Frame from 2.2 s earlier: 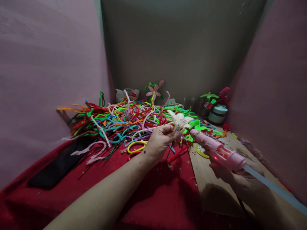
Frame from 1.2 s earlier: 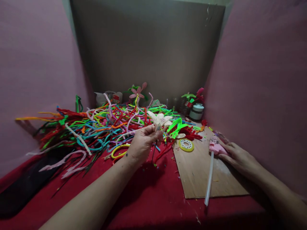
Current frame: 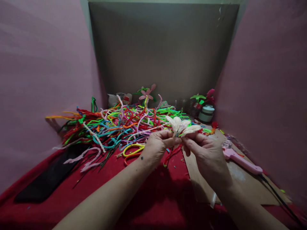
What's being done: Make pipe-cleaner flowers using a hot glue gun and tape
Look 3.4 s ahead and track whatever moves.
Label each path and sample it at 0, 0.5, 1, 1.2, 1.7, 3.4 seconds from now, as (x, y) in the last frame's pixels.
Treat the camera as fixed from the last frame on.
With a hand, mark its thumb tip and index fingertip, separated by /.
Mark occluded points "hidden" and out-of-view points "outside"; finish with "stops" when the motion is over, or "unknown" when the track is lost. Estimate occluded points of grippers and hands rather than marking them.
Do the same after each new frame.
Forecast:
cream pipe-cleaner flower: (177, 127) (178, 127) (178, 128) (179, 128) (180, 128) (168, 120)
left hand: (183, 140)/(178, 144) (183, 141)/(178, 144) (185, 143)/(177, 146) (186, 142)/(179, 148) (185, 145)/(179, 146) (175, 129)/(174, 131)
right hand: (184, 138)/(182, 141) (181, 138)/(182, 140) (182, 137)/(183, 138) (183, 136)/(183, 138) (182, 139)/(184, 134) (189, 137)/(191, 139)

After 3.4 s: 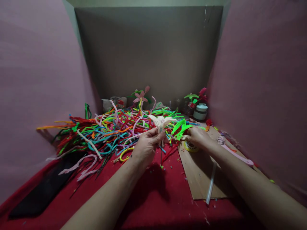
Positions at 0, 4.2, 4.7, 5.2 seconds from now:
cream pipe-cleaner flower: (161, 123) (178, 134) (178, 134) (175, 131)
pink hot glue gun: (233, 152) hidden hidden (218, 161)
left hand: (167, 132)/(167, 134) (173, 143)/(170, 148) (172, 143)/(170, 148) (172, 142)/(168, 146)

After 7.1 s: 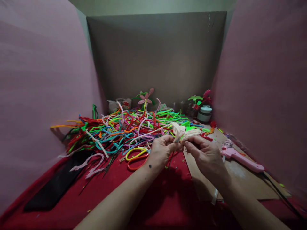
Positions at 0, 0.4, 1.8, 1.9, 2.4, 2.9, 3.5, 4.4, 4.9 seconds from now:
cream pipe-cleaner flower: (180, 132) (182, 136) (188, 133) (188, 133) (186, 132) (185, 131) (178, 131) (175, 129) (175, 129)
left hand: (186, 145)/(181, 145) (185, 150)/(181, 150) (183, 140)/(183, 155) (183, 141)/(183, 155) (183, 140)/(187, 150) (182, 139)/(182, 150) (174, 139)/(177, 133) (174, 134)/(165, 125) (173, 138)/(177, 137)
right hand: (184, 142)/(182, 145) (183, 143)/(184, 147) (185, 141)/(186, 146) (185, 141)/(186, 149) (187, 141)/(182, 152) (183, 141)/(183, 156) (174, 140)/(173, 147) (174, 137)/(169, 139) (174, 138)/(174, 148)

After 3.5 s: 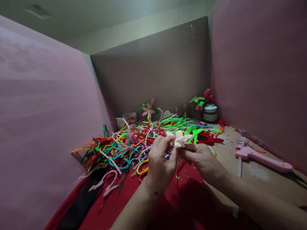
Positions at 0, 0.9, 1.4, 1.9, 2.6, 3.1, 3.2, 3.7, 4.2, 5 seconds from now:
cream pipe-cleaner flower: (179, 139) (176, 138) (176, 138) (175, 139) (176, 133) (176, 138) (175, 138) (176, 139) (179, 144) (162, 134)
left hand: (177, 148)/(178, 142) (175, 143)/(166, 135) (176, 147)/(178, 146) (174, 146)/(175, 149) (176, 143)/(175, 142) (178, 146)/(180, 153) (178, 148)/(181, 153) (182, 146)/(182, 152) (186, 150)/(182, 162) (171, 140)/(171, 140)
right hand: (177, 149)/(178, 156) (176, 146)/(172, 149) (176, 147)/(179, 157) (177, 149)/(179, 158) (176, 143)/(171, 142) (175, 148)/(170, 147) (175, 149)/(170, 149) (181, 148)/(181, 143) (184, 145)/(187, 147) (189, 135)/(191, 138)

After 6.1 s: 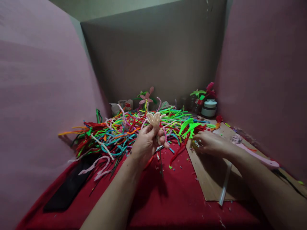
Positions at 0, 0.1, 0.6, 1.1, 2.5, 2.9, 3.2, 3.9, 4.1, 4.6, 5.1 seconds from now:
cream pipe-cleaner flower: (154, 121) (154, 121) (158, 123) (162, 125) (157, 122) (166, 127) (174, 131) (184, 134) stops
yellow tape roll: (198, 144) (198, 144) (199, 142) (201, 142) (199, 151) (199, 148) (197, 148) (196, 150) (195, 151) stops
left hand: (162, 126)/(161, 126) (162, 127)/(161, 126) (165, 129)/(164, 129) (169, 131)/(168, 131) (165, 129)/(163, 130) (174, 132)/(173, 133) (183, 136)/(179, 138) (185, 142)/(180, 145) (185, 142)/(179, 146) (185, 141)/(180, 147) (184, 139)/(181, 146)
right hand: (198, 146)/(195, 145) (199, 146)/(192, 143) (203, 147)/(193, 142) (205, 147)/(193, 136) (186, 146)/(184, 150) (187, 142)/(186, 145) (186, 143)/(187, 147) (183, 140)/(183, 145) (182, 140)/(181, 142) (182, 142)/(182, 144) (183, 145)/(180, 138)

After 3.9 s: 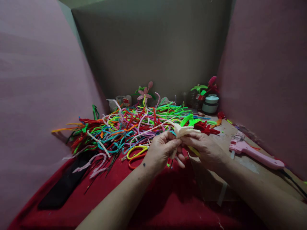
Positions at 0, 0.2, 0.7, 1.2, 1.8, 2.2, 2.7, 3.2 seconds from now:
cream pipe-cleaner flower: (182, 132) (183, 132) (183, 133) (181, 133) (187, 135) (187, 131) (185, 132) (189, 133)
left hand: (183, 141)/(178, 143) (183, 140)/(177, 144) (183, 139)/(178, 146) (182, 137)/(179, 145) (184, 141)/(180, 151) (179, 145)/(182, 143) (176, 147)/(180, 151) (180, 139)/(176, 147)
right hand: (181, 139)/(181, 143) (180, 138)/(179, 140) (180, 141)/(180, 143) (181, 144)/(177, 136) (183, 146)/(180, 143) (183, 140)/(181, 135) (182, 141)/(180, 136) (184, 141)/(182, 138)

